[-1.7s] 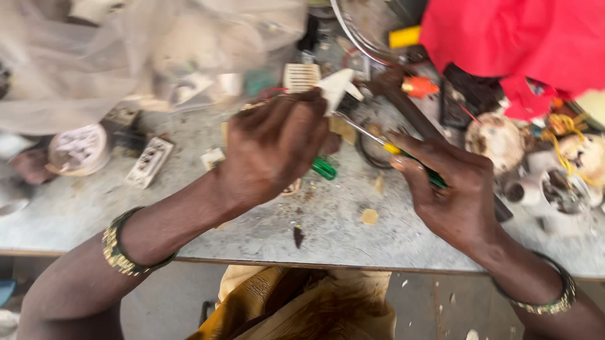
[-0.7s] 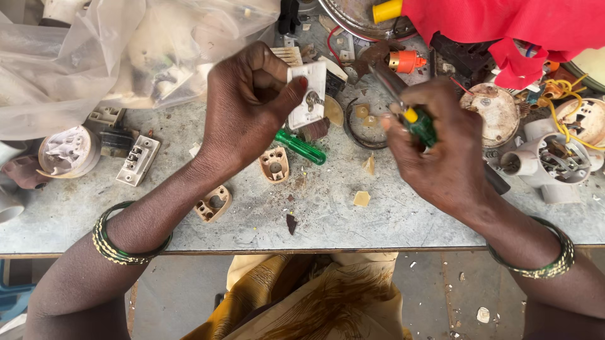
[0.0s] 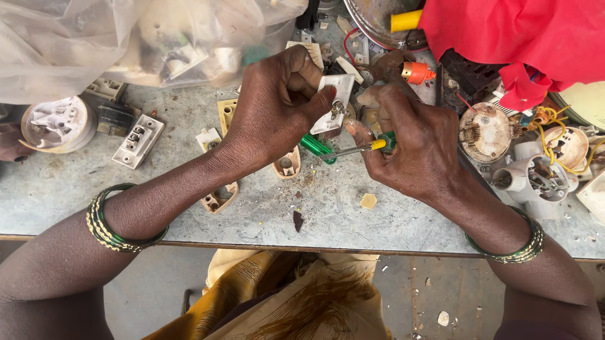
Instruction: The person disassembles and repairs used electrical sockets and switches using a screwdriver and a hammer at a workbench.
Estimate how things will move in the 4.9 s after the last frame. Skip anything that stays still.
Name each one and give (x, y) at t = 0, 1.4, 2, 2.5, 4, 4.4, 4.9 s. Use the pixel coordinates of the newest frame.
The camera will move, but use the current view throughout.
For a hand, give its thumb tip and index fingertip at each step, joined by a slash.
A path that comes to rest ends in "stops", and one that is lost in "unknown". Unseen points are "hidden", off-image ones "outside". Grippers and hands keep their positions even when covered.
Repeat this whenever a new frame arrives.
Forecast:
white socket plate with metal connector: (332, 103) (331, 91) (331, 100) (329, 97) (326, 101) (334, 95) (338, 97)
green screwdriver with yellow collar: (374, 145) (380, 121) (382, 116) (359, 141) (367, 141) (382, 121) (383, 122)
left hand: (332, 90)/(316, 91) (328, 96)/(318, 80) (332, 108)/(323, 78) (331, 102)/(322, 83) (326, 98)/(308, 93) (329, 111)/(322, 89) (331, 114)/(323, 94)
right hand: (355, 122)/(367, 99) (344, 115)/(343, 126) (346, 119)/(344, 135) (349, 131)/(353, 117) (348, 127)/(356, 122) (345, 110)/(332, 128) (341, 131)/(346, 134)

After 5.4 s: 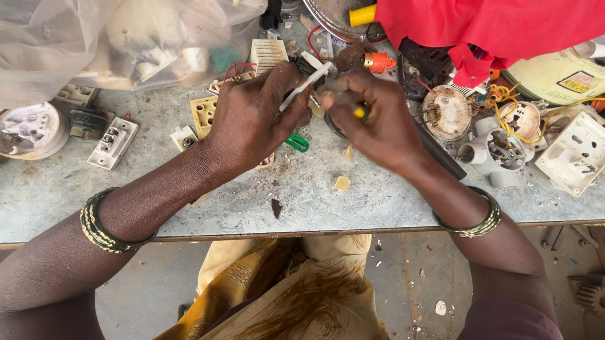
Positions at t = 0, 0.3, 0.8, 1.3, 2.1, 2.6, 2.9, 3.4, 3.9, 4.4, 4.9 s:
white socket plate with metal connector: (306, 85) (323, 82) (321, 85) (315, 78) (322, 83) (300, 82) (311, 82) (303, 89) (320, 84) (307, 90) (315, 84)
green screwdriver with yellow collar: (358, 111) (363, 100) (366, 106) (356, 115) (368, 107) (363, 105) (358, 102) (345, 137) (359, 102) (348, 124) (355, 105)
left hand: (307, 100)/(295, 81) (308, 104)/(301, 86) (307, 104)/(300, 91) (304, 98)/(297, 86) (311, 102)/(300, 95) (302, 83)/(284, 72) (307, 97)/(295, 83) (304, 94)/(296, 67) (313, 109)/(299, 90) (309, 97)/(295, 80) (308, 107)/(294, 89)
right hand: (323, 99)/(328, 96) (332, 97)/(325, 106) (325, 119)/(333, 127) (317, 112)/(324, 103) (325, 120)/(335, 126) (319, 110)/(321, 94) (326, 104)/(316, 126) (320, 112)/(324, 113) (326, 104)/(327, 125) (314, 121)/(325, 122) (323, 106)/(314, 122)

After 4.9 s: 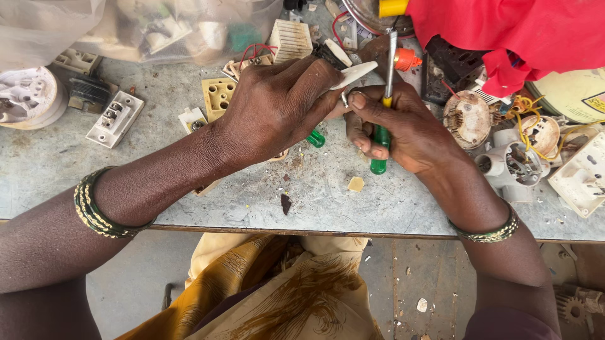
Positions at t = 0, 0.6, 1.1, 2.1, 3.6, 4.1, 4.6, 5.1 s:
white socket plate with metal connector: (351, 76) (349, 80) (334, 75) (338, 79) (328, 93) (351, 81) (324, 53) (292, 87)
green screwdriver with yellow collar: (387, 102) (386, 119) (388, 97) (378, 116) (347, 152) (386, 117) (390, 139) (554, 173)
left hand: (338, 99)/(328, 78) (339, 93)/(328, 82) (335, 81)/(328, 50) (333, 92)/(326, 71) (328, 85)/(310, 80) (342, 103)/(329, 81) (321, 52)/(315, 26) (292, 76)/(280, 72)
right hand: (353, 100)/(338, 116) (340, 112)/(359, 123) (359, 89)/(347, 106) (334, 112)/(356, 123) (360, 119)/(350, 118) (359, 104)/(336, 117) (340, 135)/(359, 138) (520, 166)/(537, 156)

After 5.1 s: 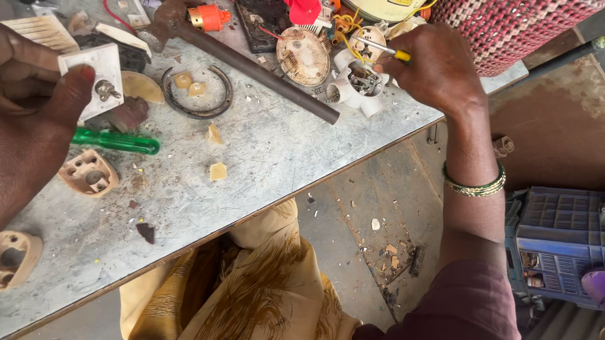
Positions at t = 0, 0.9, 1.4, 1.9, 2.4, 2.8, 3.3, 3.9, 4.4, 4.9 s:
white socket plate with metal connector: (93, 83) outside (93, 135) (139, 78) (151, 99) (149, 85) (179, 97) (210, 115) (205, 113) (207, 122)
green screwdriver with yellow collar: (403, 56) (249, 122) (193, 103) stops
left hand: (80, 71)/(65, 72) outside (73, 114)/(76, 120) (129, 61)/(129, 70) (139, 87)/(130, 79) (143, 97)/(134, 67) (191, 153)/(145, 62) (177, 150)/(163, 77) (183, 162)/(144, 84) (199, 164)/(154, 86)
right hand: (375, 63)/(384, 47) (256, 148)/(236, 126) (117, 121)/(77, 85) (160, 82)/(157, 70) (174, 76)/(165, 30) (176, 114)/(158, 45) (197, 96)/(186, 38) (212, 89)/(211, 61) (219, 95)/(211, 53) (217, 101)/(208, 66)

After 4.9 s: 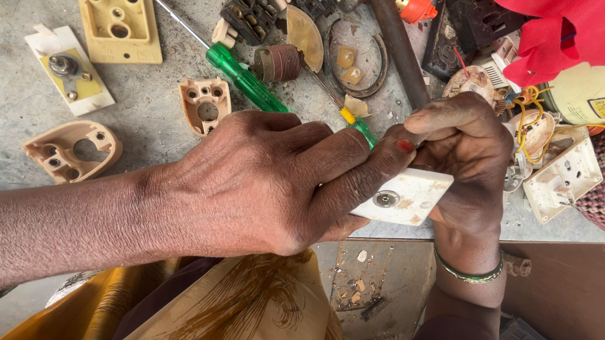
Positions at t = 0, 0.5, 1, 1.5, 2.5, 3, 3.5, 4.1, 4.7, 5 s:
white socket plate with metal connector: (397, 196) (404, 216) (385, 164) (366, 38) (314, 138) (320, 113) (321, 102) (321, 100) (318, 94) (318, 94)
claw hammer: (406, 66) (406, 66) (406, 66) (406, 66) (433, 81) (409, 170) (488, 170) (419, 159) (438, 155) (559, 153)
left hand: (350, 229)/(403, 144) (349, 256)/(412, 156) (355, 193)/(388, 107) (349, 23)/outside (292, 158)/(277, 108) (295, 132)/(276, 88) (311, 95)/(283, 104) (303, 85)/(272, 102) (298, 85)/(280, 110) (296, 96)/(282, 103)
right hand: (417, 174)/(427, 121) (409, 182)/(404, 137) (389, 170)/(395, 121) (461, 89)/(462, 72) (408, 128)/(415, 100) (400, 236)/(428, 190) (460, 256)/(511, 205) (400, 230)/(434, 187) (421, 227)/(465, 181) (491, 242)/(575, 191)

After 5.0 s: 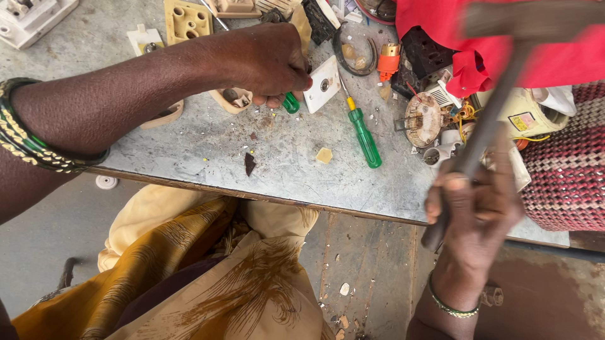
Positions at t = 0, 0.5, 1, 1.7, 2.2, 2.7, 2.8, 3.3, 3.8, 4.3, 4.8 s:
white socket plate with metal connector: (322, 84) (325, 76) (312, 88) (316, 75) (327, 107) (319, 103) (319, 104) (329, 100) stops
claw hammer: (487, 121) (456, 127) (375, 150) (395, 141) (401, 141) (385, 155) (390, 151) (418, 141) (400, 151) (386, 160) (386, 158)
left hand: (308, 84)/(295, 93) (314, 81)/(291, 84) (340, 74)/(328, 69) (302, 83)/(293, 67) (306, 129)/(306, 103) (305, 119)/(312, 76) (308, 121)/(312, 76) (307, 111)/(327, 66) (309, 93)/(325, 75) (308, 106)/(331, 74) (298, 95)/(324, 70)
right hand: (453, 172)/(495, 126) (433, 182)/(468, 138) (376, 186)/(386, 144) (396, 176)/(409, 135) (399, 172)/(412, 133) (385, 194)/(398, 152) (388, 191)/(404, 151) (406, 185)/(429, 144) (392, 194)/(415, 155) (384, 193)/(401, 155) (389, 200)/(399, 164)

